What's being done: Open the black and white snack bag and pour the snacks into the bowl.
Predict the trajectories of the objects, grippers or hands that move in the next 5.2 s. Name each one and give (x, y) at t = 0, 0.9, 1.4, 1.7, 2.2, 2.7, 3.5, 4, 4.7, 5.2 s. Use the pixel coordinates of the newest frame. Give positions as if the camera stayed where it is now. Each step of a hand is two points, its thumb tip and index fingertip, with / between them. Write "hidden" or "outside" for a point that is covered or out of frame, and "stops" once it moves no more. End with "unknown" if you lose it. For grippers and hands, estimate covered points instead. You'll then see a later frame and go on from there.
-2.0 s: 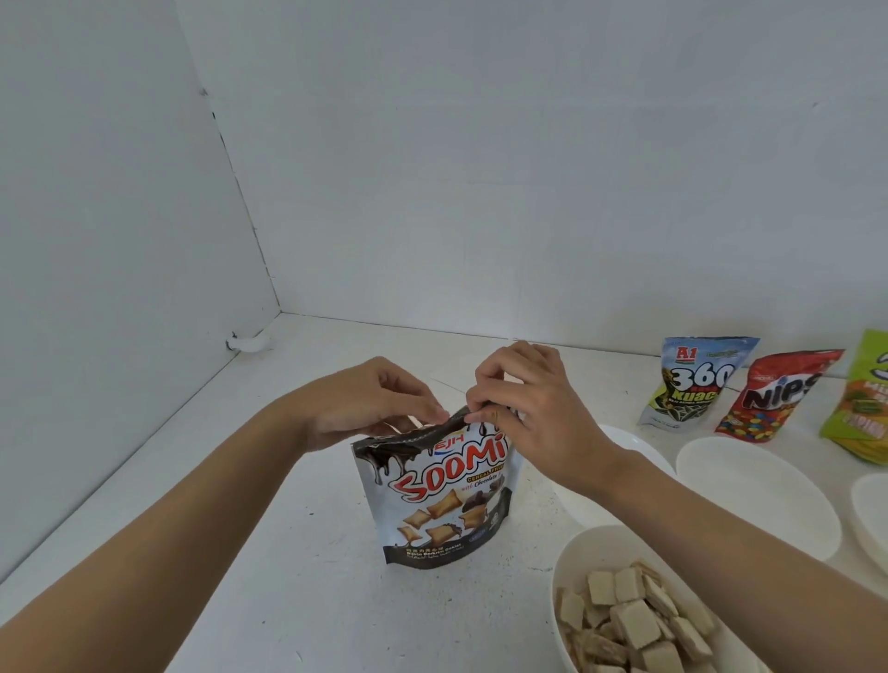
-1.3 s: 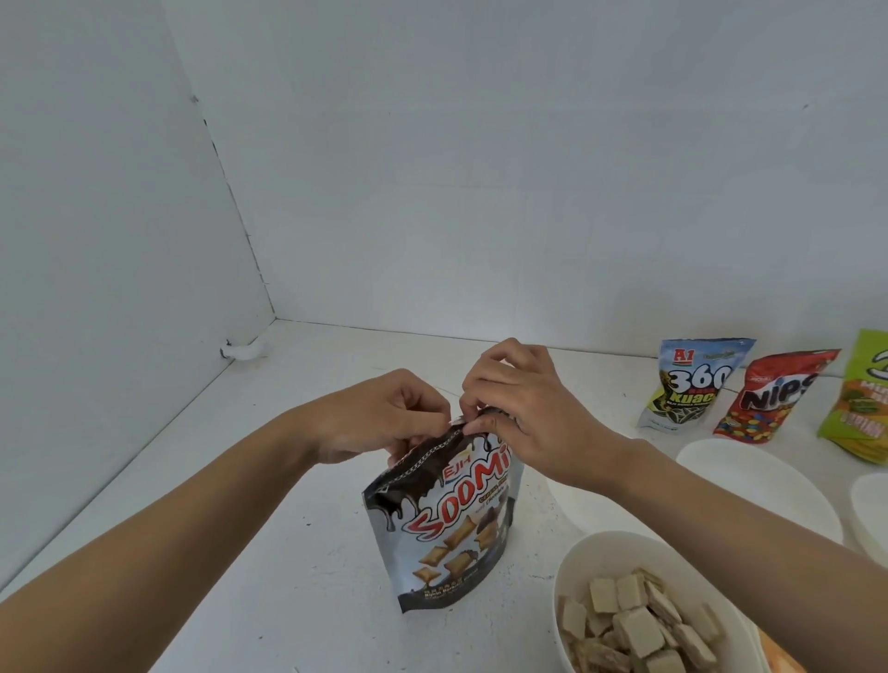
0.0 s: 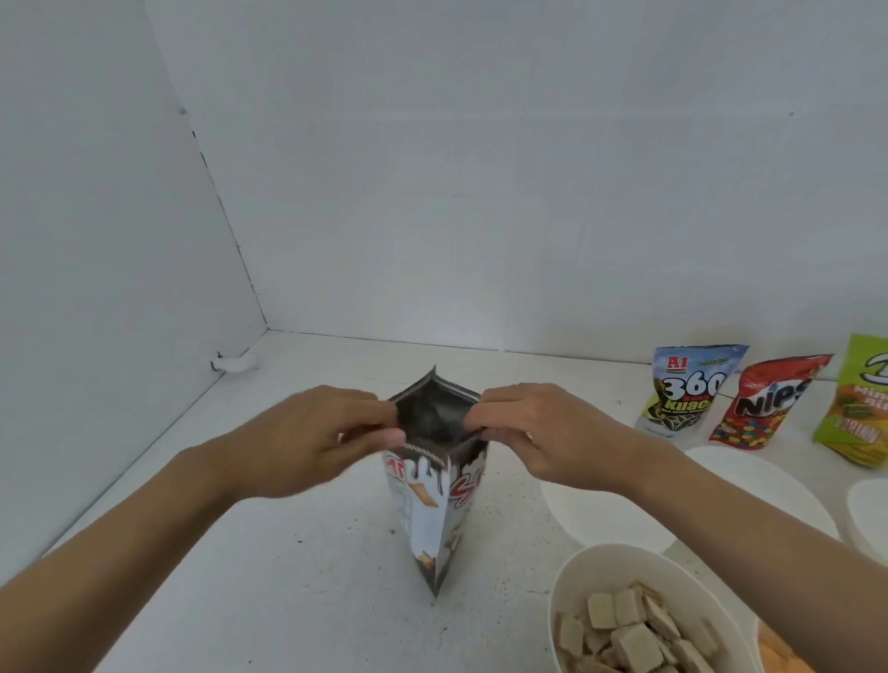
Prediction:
black and white Soomi snack bag: (436, 486) (444, 481) (450, 482) (449, 445) (444, 379) (485, 376) (522, 410) (544, 417) (553, 408) (564, 404)
left hand: (398, 424)/(386, 448) (419, 520)/(407, 496) (411, 515)/(413, 497) (393, 493)/(376, 475) (370, 419)/(352, 382) (405, 372)/(394, 340) (453, 373)/(450, 337) (494, 372)/(493, 334) (505, 362)/(507, 324) (535, 350)/(537, 313)
right hand: (485, 424)/(469, 429) (437, 452)/(410, 422) (403, 433)/(385, 427) (440, 361)/(432, 350) (501, 291)/(505, 271) (571, 327)/(573, 300) (622, 410)/(626, 390) (637, 445)/(644, 426) (642, 444)/(649, 425) (644, 449)/(655, 432)

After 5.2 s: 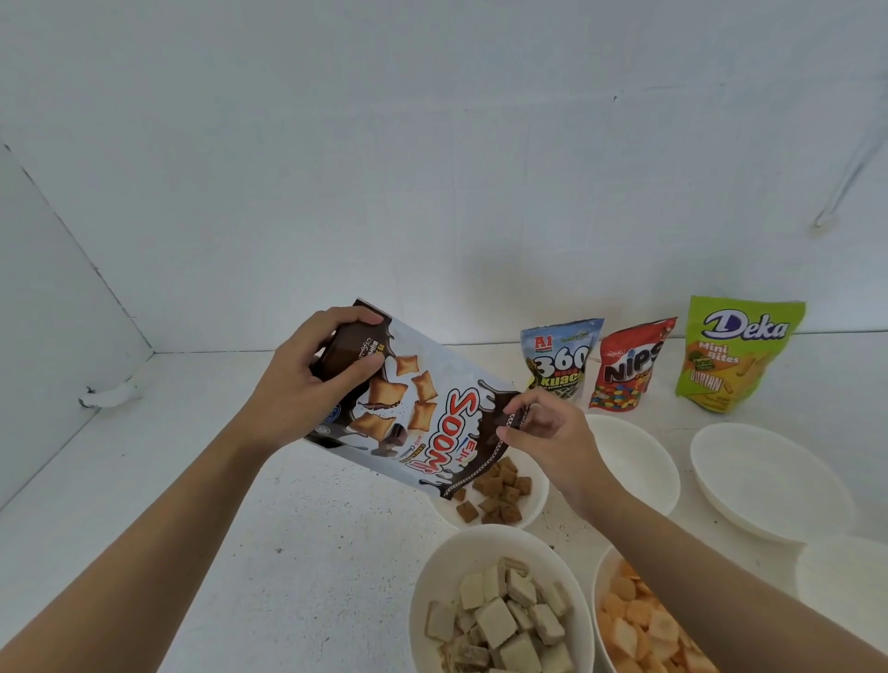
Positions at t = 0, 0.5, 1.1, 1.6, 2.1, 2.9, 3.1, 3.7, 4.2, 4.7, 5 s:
black and white Soomi snack bag: (412, 402) (413, 397) (419, 381) (424, 384) (404, 378) (411, 376) (406, 400) (374, 423) (400, 384) (421, 322) (445, 333)
left hand: (371, 354)/(371, 317) (370, 345)/(368, 310) (388, 337)/(381, 286) (403, 343)/(399, 284) (374, 331)/(369, 279) (377, 335)/(371, 281) (374, 354)/(359, 304) (311, 423)/(296, 386) (340, 416)/(296, 346) (355, 335)/(344, 297) (376, 347)/(373, 311)
right hand: (498, 433)/(506, 415) (499, 426)/(507, 408) (507, 413)/(515, 395) (506, 422)/(516, 406) (499, 405)/(509, 389) (505, 404)/(514, 387) (506, 404)/(517, 389) (447, 359)/(450, 348) (502, 387)/(509, 378) (520, 380)/(530, 364) (531, 395)/(539, 381)

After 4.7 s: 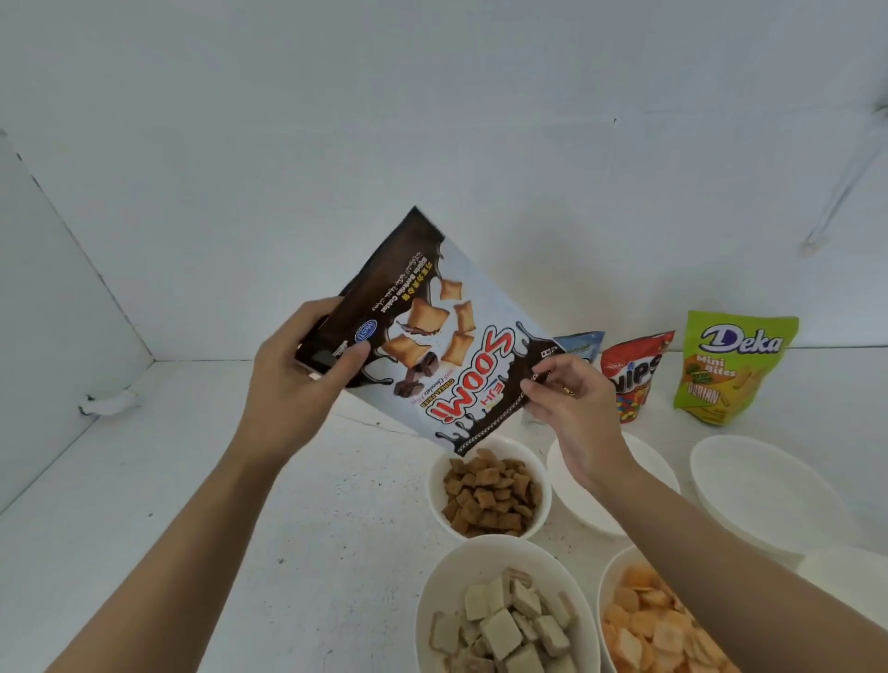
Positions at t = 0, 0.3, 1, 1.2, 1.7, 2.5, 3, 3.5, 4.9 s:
black and white Soomi snack bag: (430, 333) (453, 344) (433, 368) (410, 395) (356, 408) (308, 450) (275, 453) (318, 430) (414, 382)
left hand: (366, 346)/(356, 308) (387, 357)/(384, 322) (374, 387)/(360, 356) (351, 413)/(323, 381) (310, 463)/(248, 398) (260, 364)/(268, 340) (199, 316)/(239, 351) (296, 363)/(282, 341) (372, 413)/(367, 389)
right hand: (525, 391)/(535, 375) (536, 406)/(544, 392) (517, 404)/(530, 389) (497, 393)/(515, 374) (426, 362)/(415, 353) (334, 384)/(314, 388) (327, 393)/(317, 349) (386, 386)/(382, 370) (502, 412)/(508, 413)

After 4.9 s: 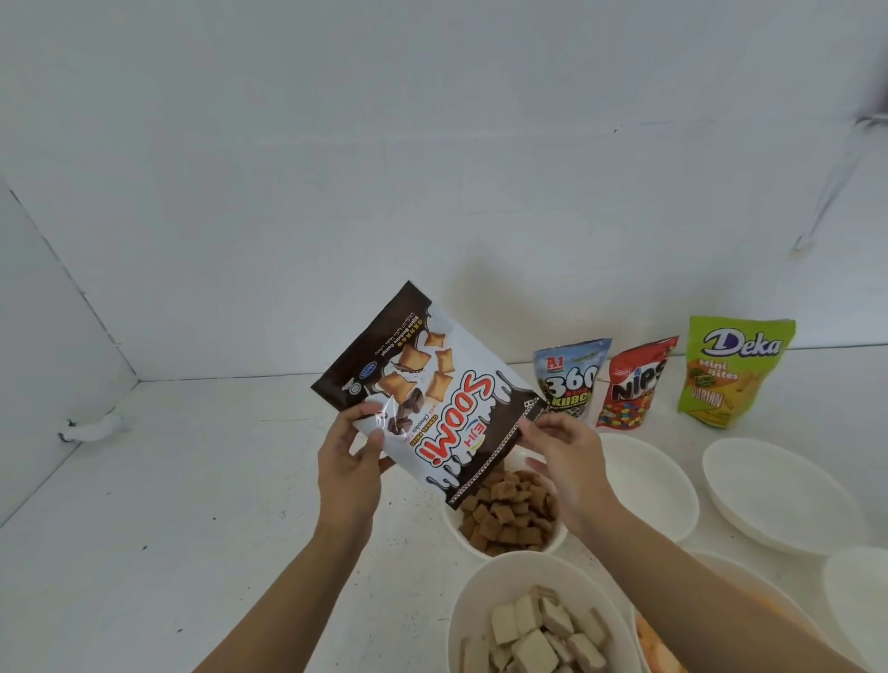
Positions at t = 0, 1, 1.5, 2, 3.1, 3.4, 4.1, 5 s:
black and white Soomi snack bag: (429, 395) (481, 368) (471, 368) (454, 372) (456, 410) (433, 443) (235, 554) hidden
left hand: (386, 430)/(381, 404) (457, 412)/(441, 370) (453, 420)/(425, 365) (468, 431)/(405, 350) (390, 445)/(378, 419) (341, 422)/(303, 375) (178, 457)/(203, 445) unknown
right hand: (520, 423)/(525, 424) (554, 430)/(552, 434) (554, 424)/(554, 426) (547, 429)/(543, 428) (555, 380)/(550, 387) (500, 350)/(500, 353) (276, 474)/(288, 436) outside

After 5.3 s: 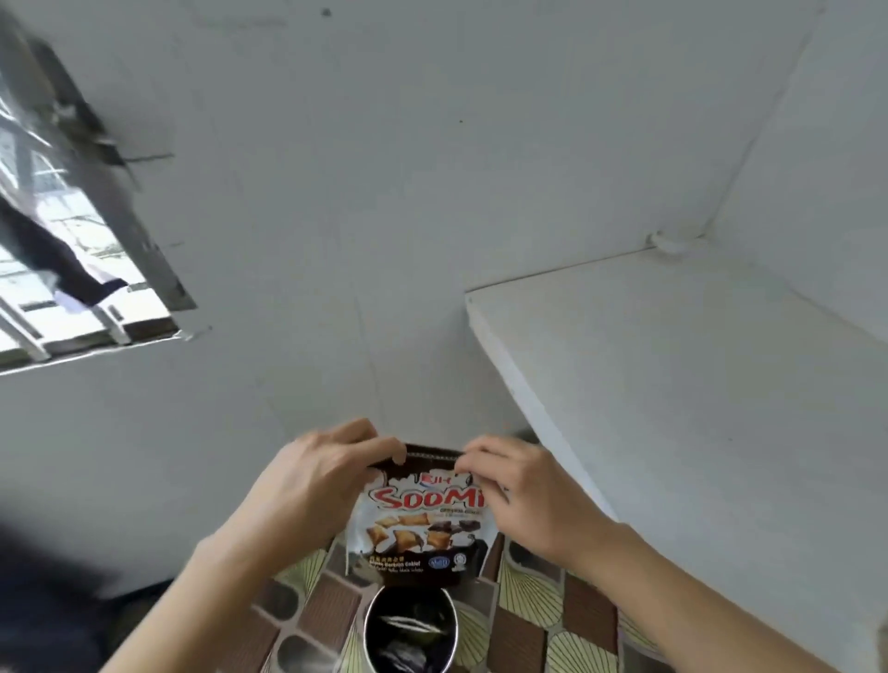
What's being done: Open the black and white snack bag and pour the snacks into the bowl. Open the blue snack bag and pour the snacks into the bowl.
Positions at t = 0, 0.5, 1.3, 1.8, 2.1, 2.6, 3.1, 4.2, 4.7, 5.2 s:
black and white Soomi snack bag: (423, 516) (391, 557) (409, 606) (409, 606) hidden hidden hidden hidden hidden hidden
blue 360 Kuaci snack bag: outside outside outside outside outside outside outside outside outside (881, 466)
left hand: (380, 478)/(405, 458) (344, 560)/(372, 544) (386, 583)/(398, 582) (483, 436)/(496, 434) (770, 378)/(749, 384) outside outside outside outside outside
right hand: (480, 476)/(454, 464) (435, 546)/(412, 537) (422, 577)/(416, 571) (533, 453)/(526, 435) (824, 404)/(812, 383) outside outside outside outside outside

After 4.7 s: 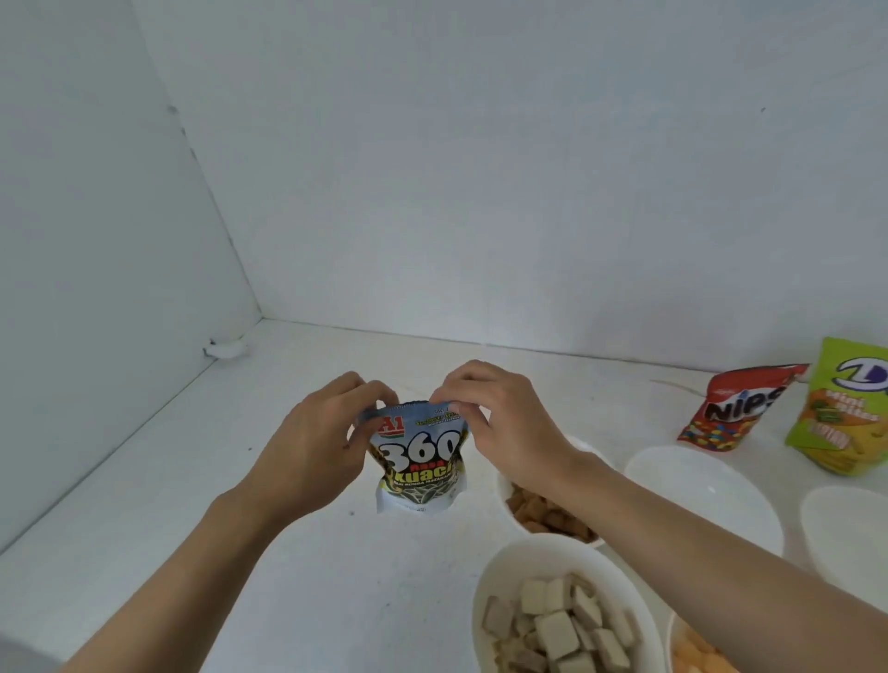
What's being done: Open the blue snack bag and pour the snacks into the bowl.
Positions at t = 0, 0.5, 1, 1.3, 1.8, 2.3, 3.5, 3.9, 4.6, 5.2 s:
blue 360 Kuaci snack bag: (419, 457) (402, 509) (407, 525) (414, 534) (414, 534) (418, 508) (435, 487) (439, 483) (623, 445) outside
left hand: (377, 413)/(395, 404) (389, 454)/(387, 466) (405, 476)/(406, 486) (405, 497)/(400, 491) (399, 499)/(405, 497) (381, 490)/(389, 480) (426, 544)/(423, 517) (403, 506)/(412, 493) (593, 496)/(592, 448) outside
right hand: (462, 400)/(433, 398) (431, 457)/(407, 452) (420, 479)/(409, 473) (416, 480)/(406, 484) (429, 472)/(414, 488) (457, 467)/(439, 466) (425, 478)/(425, 476) (419, 431)/(419, 428) (701, 390)/(716, 396) outside

